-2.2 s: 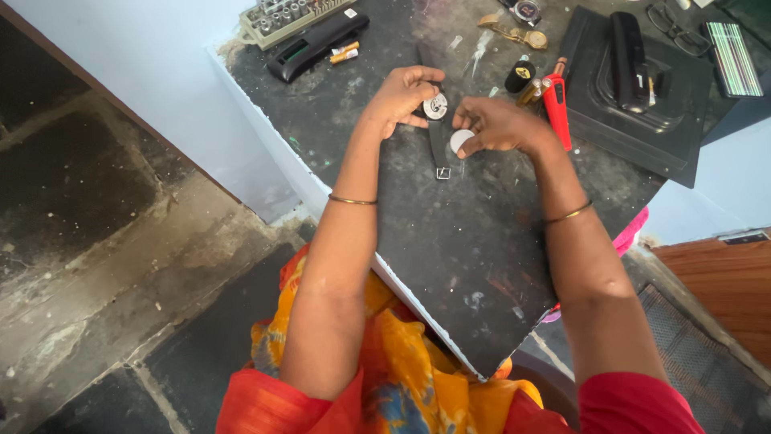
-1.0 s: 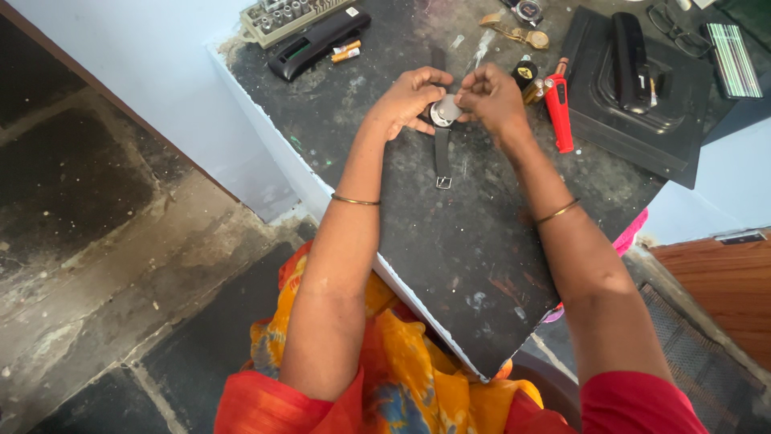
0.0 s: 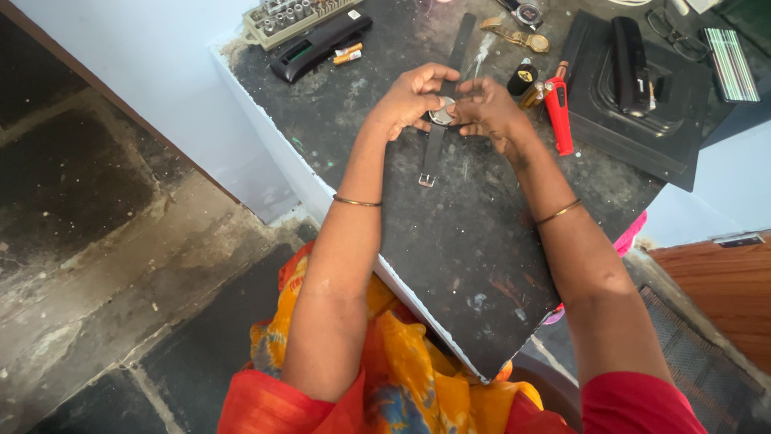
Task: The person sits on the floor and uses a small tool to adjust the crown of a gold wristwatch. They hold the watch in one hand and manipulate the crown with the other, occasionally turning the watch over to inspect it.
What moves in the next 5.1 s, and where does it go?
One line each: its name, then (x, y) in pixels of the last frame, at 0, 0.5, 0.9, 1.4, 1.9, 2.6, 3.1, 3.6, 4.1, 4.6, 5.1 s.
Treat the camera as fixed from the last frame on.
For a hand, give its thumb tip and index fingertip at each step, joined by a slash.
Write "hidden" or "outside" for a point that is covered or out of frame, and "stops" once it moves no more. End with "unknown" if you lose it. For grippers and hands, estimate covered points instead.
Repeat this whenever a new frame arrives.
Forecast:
wristwatch with black strap: (442, 111) (444, 112) (453, 99) (450, 79) (387, 36) (359, 34) (360, 33) (367, 39) stops
round silver watch case back: (442, 111) (444, 112) (453, 97) (450, 77) (387, 37) (359, 34) (360, 34) (367, 38) stops
left hand: (442, 102)/(454, 76) (444, 102)/(445, 64) (447, 79)/(436, 68) (419, 84)/(410, 63) (345, 27)/(358, 43) (328, 51)/(316, 35) (330, 49)/(287, 29) (344, 43)/(300, 16) (351, 45)/(321, 25) (373, 48)/(369, 43) (502, 82)/(498, 78)
right hand: (454, 109)/(461, 88) (452, 108)/(454, 104) (465, 95)/(467, 92) (460, 77)/(461, 76) (395, 35)/(398, 33) (368, 35)/(381, 30) (376, 34)/(396, 15) (434, 76)/(438, 69) (580, 50)/(579, 50) (576, 51)/(575, 52) (569, 52)/(568, 54)

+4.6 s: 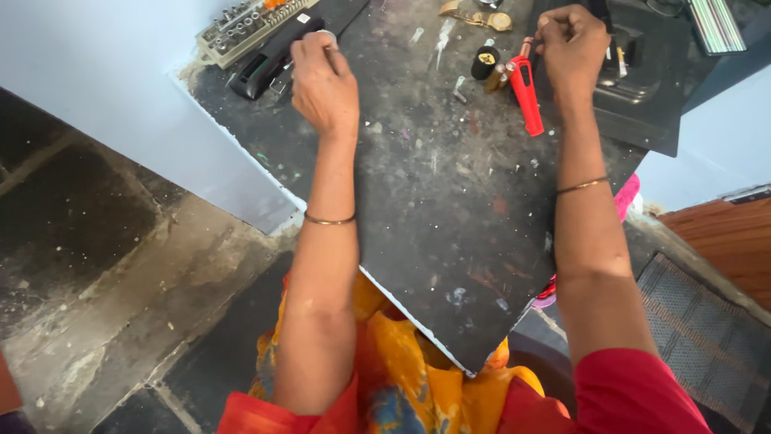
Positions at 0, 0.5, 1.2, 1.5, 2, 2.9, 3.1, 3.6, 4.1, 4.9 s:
gold wristwatch: (494, 20) (494, 20) (494, 20) (494, 20) (494, 20) (494, 20) (494, 20) (505, 21) outside (441, 105)
left hand: (332, 48)/(326, 43) (469, 63)/(463, 59) (440, 75)/(440, 74) (436, 80)/(439, 76) (437, 79)/(431, 74) (419, 71)/(422, 64) (420, 70)/(422, 63) (420, 69)/(423, 62) (421, 67)/(424, 61) (445, 63)/(435, 80)
right hand: (546, 17)/(544, 19) (538, 20)/(537, 21) (549, 21)/(551, 14) (532, 21)/(533, 15) (531, 24)/(533, 17) (524, 7)/(529, 0) (510, 20)/(521, 6) (505, 29)/(515, 11) (493, 15)/outside (443, 103)/(444, 95)

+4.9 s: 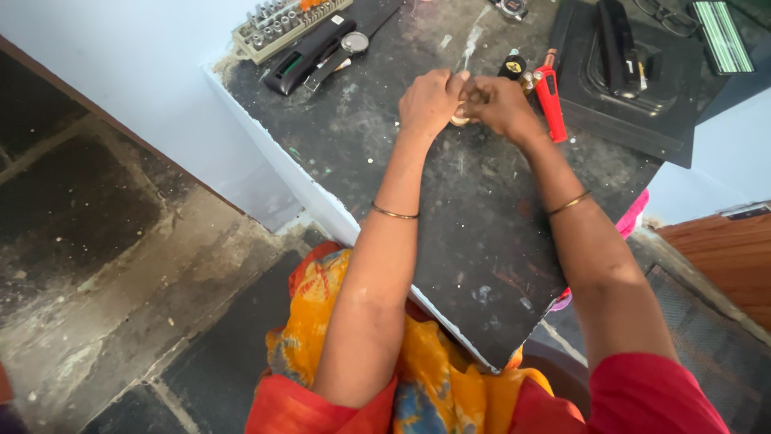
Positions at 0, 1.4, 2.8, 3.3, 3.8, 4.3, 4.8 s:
gold wristwatch: (459, 115) (460, 107) (462, 81) stops
left hand: (464, 75)/(452, 91) (469, 120)/(451, 109) (460, 77)/(463, 70) (457, 77)/(456, 77) (460, 79)/(458, 77) (453, 74)/(454, 76) (453, 75)/(454, 76)
right hand: (459, 113)/(461, 105) (464, 103)/(463, 97) (472, 76)/(467, 74) stops

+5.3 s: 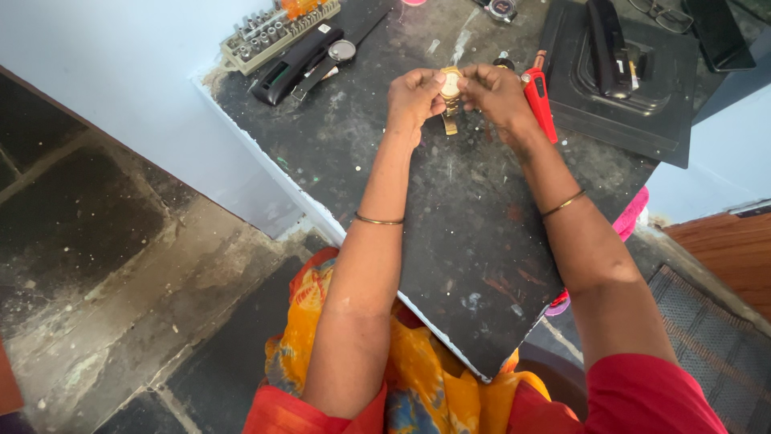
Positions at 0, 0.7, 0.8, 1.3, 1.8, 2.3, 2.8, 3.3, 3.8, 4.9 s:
gold wristwatch: (451, 87) (458, 82) (458, 80) (455, 78) (459, 96) (455, 107) (451, 104) (440, 100) stops
left hand: (441, 76)/(442, 78) (446, 80)/(448, 78) (449, 80)/(452, 80) (450, 78)/(458, 90) (449, 86)/(461, 94) (451, 89)/(467, 94) (444, 87)/(462, 86) (432, 77)/(437, 73) (432, 76)/(436, 71) (435, 80)/(446, 73)
right hand: (458, 83)/(453, 79) (457, 89)/(458, 78) (458, 86)/(460, 74) (461, 96)/(454, 83) (462, 98)/(459, 91) (481, 72)/(465, 58) (469, 84)/(467, 74) (444, 106)/(455, 96) (443, 108)/(455, 93) (458, 91)/(476, 66)

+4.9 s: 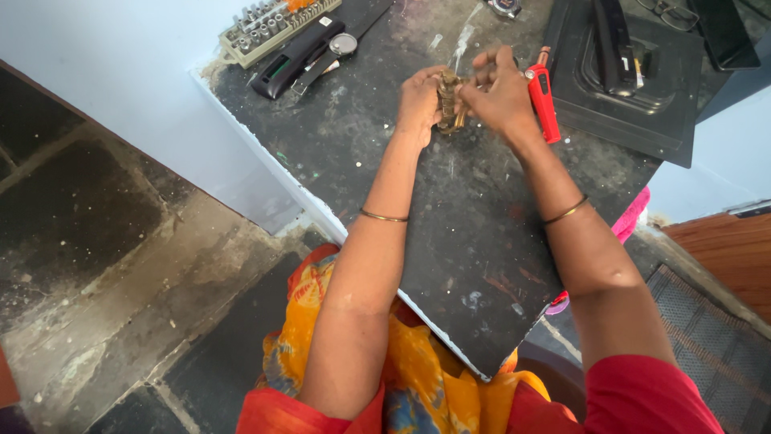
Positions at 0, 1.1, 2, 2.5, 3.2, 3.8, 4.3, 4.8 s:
gold wristwatch: (448, 99) (446, 93) (444, 85) (395, 67) (381, 71) (386, 71) stops
left hand: (439, 77)/(450, 70) (444, 80)/(446, 73) (441, 75)/(444, 68) (386, 55)/(386, 51) (371, 61)/(371, 52) (376, 62)/(374, 52) stops
right hand: (462, 88)/(481, 63) (474, 76)/(493, 47) (446, 90)/(464, 69) (572, 26)/(571, 32) (580, 44)/(579, 45) (549, 64)/(550, 59) (568, 57)/(567, 50) (567, 45)/(567, 39)

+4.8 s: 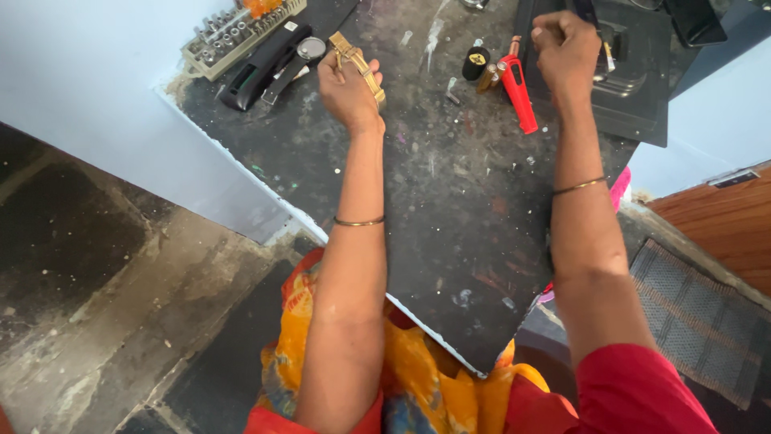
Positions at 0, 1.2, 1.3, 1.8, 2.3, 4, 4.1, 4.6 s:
gold wristwatch: (358, 66) (330, 44) (324, 41) (316, 46) (314, 50) (324, 53) stops
silver wristwatch with dark dial: (475, 2) outside (437, 17) (391, 135) (390, 134) (396, 137) stops
left hand: (347, 60)/(347, 51) (328, 48)/(322, 37) (322, 49)/(310, 35) (314, 52)/(302, 35) (311, 54)/(303, 40) (318, 58)/(310, 40) stops
right hand: (538, 31)/(537, 25) outside (438, 23)/(440, 20) (389, 150)/(389, 121) (387, 152)/(390, 122) unknown

